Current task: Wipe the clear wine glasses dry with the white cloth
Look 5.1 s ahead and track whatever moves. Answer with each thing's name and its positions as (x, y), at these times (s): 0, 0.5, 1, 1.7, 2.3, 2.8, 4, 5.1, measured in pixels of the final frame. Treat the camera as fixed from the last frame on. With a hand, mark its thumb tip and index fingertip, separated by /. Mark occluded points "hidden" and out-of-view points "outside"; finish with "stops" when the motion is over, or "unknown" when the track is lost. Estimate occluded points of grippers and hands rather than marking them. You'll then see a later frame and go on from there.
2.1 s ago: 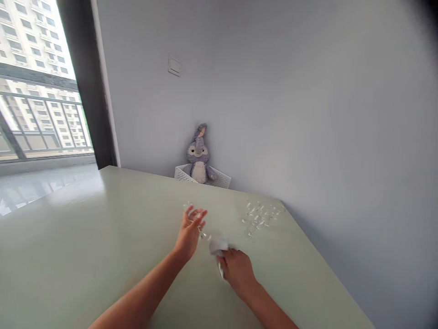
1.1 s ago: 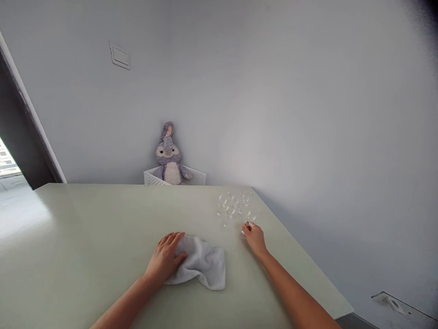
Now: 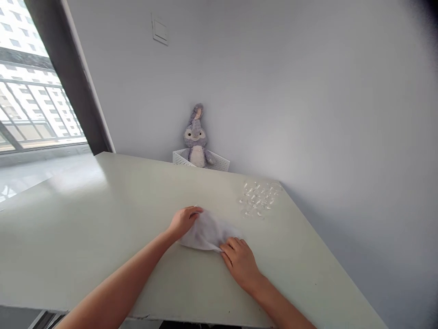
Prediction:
white cloth: (207, 233) (210, 234) (211, 236) (221, 207) (208, 224) (200, 189) (208, 242) (236, 272)
clear wine glass: (248, 204) (248, 204) (248, 204) (248, 204) (248, 204) (248, 204) (248, 204) (232, 204)
left hand: (197, 214)/(204, 212) (184, 231)/(186, 215) (182, 223)/(189, 216) (184, 195)/(189, 193) (219, 241)/(217, 221) (208, 199)/(206, 189) (215, 269)/(219, 243) (206, 219)/(207, 215)
right hand: (222, 252)/(219, 251) (235, 253)/(233, 238) (237, 244)/(234, 238) (251, 223)/(247, 216) (228, 235)/(224, 240) (231, 236)/(228, 239) (235, 247)/(228, 246) (236, 217)/(236, 205)

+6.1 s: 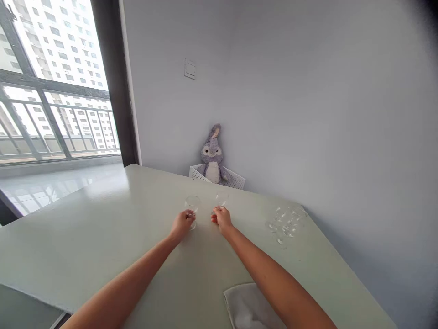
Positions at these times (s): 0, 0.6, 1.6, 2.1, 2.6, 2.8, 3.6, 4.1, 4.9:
clear wine glass: (284, 231) (284, 231) (264, 231) (197, 204) (190, 199) stops
clear wine glass: (192, 208) (168, 200) stops
clear wine glass: (220, 204) (176, 194) stops
clear wine glass: (276, 219) (276, 219) (276, 219) (276, 219) (276, 219) (276, 219) (235, 215) (187, 205) (186, 206)
left hand: (194, 218)/(195, 216) (172, 209)/(172, 207) (161, 211)/(158, 203) (161, 209)/(157, 202) stops
right hand: (214, 208)/(215, 208) (179, 205)/(179, 199) (256, 236)/(257, 233) (192, 210)/(193, 208) (195, 211)/(195, 203) (236, 225)/(237, 222) (234, 217)/(235, 215) (182, 215)/(181, 212) (258, 228)/(260, 226)

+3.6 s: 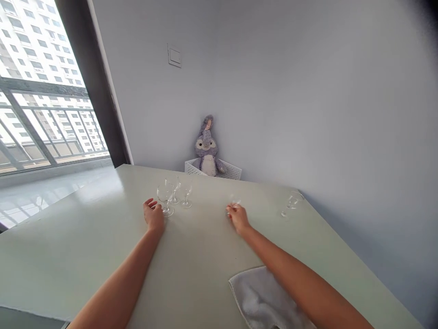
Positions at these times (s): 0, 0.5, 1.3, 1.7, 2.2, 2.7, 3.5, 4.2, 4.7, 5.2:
white cloth: (266, 300) (266, 300) (266, 300) (266, 300) (266, 300) (266, 300) (258, 295) (236, 206) (305, 224) (286, 233)
clear wine glass: (234, 205) (184, 200) stops
clear wine glass: (290, 205) (290, 205) (290, 205) (291, 204) (194, 217) (175, 208) (172, 210) stops
left hand: (159, 207)/(153, 200) (159, 207)/(154, 200) (160, 207)/(154, 200) (158, 208)/(151, 201) (159, 208)/(152, 202) (159, 208)/(153, 201) (161, 208)/(153, 199) (160, 207)/(153, 199) (157, 207)/(150, 201) (141, 214)/(130, 212)
right hand: (233, 207)/(234, 206) (180, 211)/(179, 208) (257, 215)/(259, 213) (278, 206)/(282, 207) (187, 227)/(188, 223) (169, 220)/(169, 215) (250, 294)/(253, 279) (223, 206)/(228, 199) (289, 217)/(293, 212) (269, 227)/(275, 218)

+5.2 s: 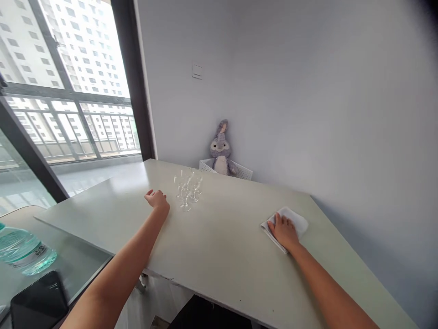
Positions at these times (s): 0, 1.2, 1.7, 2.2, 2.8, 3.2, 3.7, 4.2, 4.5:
white cloth: (285, 228) (253, 222) (281, 203) (263, 210) (239, 220) (243, 219) (250, 218) (251, 225) (255, 224)
clear wine glass: (185, 196) (199, 199) (225, 196) (222, 203) (232, 208) (235, 209) (237, 213) (239, 221) (237, 223)
left hand: (162, 193)/(154, 190) (194, 197)/(196, 202) (227, 194)/(225, 194) (225, 198)/(224, 198) (240, 211)/(240, 205) (237, 205)/(241, 204) (236, 212)/(243, 208) (237, 221)/(234, 226) (235, 219)/(236, 227)
right hand: (270, 222)/(277, 215) (260, 212)/(256, 216) (295, 204)/(291, 201) unknown

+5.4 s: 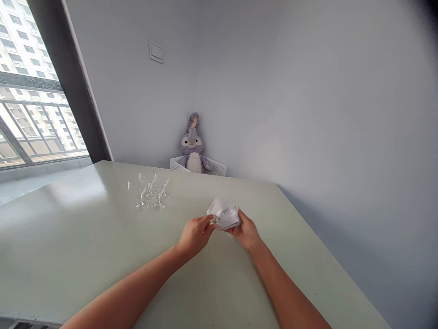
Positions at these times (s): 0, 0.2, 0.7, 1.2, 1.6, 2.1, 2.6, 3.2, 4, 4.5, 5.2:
white cloth: (224, 216) (212, 220) (214, 229) (216, 218) (212, 222) (189, 246) (189, 246) (189, 246) (192, 236) (193, 235) (218, 225)
clear wine glass: (157, 196) (157, 196) (157, 196) (157, 196) (157, 196) (157, 196) (157, 196) (157, 196) (159, 194) (159, 191) (190, 200)
clear wine glass: (220, 217) (212, 205) (218, 207) (198, 214) (185, 200) (212, 223) (263, 197) (266, 195) stops
left hand: (214, 225)/(215, 220) (205, 214)/(207, 211) (212, 222)/(218, 212) (205, 210)/(200, 205) (190, 197)/(183, 195) (220, 234)/(210, 210) (181, 203)/(175, 198) (163, 201)/(151, 199) (168, 198)/(151, 191) (171, 195)/(154, 189) (195, 207)/(183, 190)
right hand: (236, 207)/(229, 213) (223, 215)/(211, 218) (218, 220)/(213, 226) (211, 232)/(207, 228) (211, 234)/(207, 220) (214, 228)/(211, 226) (258, 201)/(258, 202) (255, 207)/(257, 209) (196, 246)/(197, 254) (193, 250)/(191, 254) (235, 209)/(224, 210)

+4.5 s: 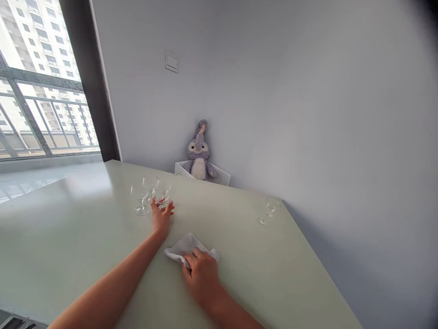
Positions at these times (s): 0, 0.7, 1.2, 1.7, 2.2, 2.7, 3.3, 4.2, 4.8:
white cloth: (188, 249) (214, 243) (202, 256) (211, 257) (211, 256) (210, 257) (211, 253) (203, 243) (213, 238)
clear wine glass: (160, 198) (188, 212) (198, 222) (205, 226) (205, 229) (205, 227) (205, 232) (209, 236) hidden
left hand: (171, 203)/(156, 196) (194, 218)/(183, 200) (202, 234)/(204, 214) (207, 237)/(211, 221) (208, 235)/(211, 221) (207, 235)/(210, 221) (203, 236)/(205, 228) (201, 243)/(203, 245) (199, 236)/(202, 235)
right hand: (186, 264)/(185, 268) (233, 227)/(222, 226) (205, 244)/(201, 232) (218, 232)/(211, 234) (217, 234)/(210, 235) (216, 235)/(212, 233) (216, 233)/(213, 236) (209, 241)/(204, 231) (231, 224)/(224, 231)

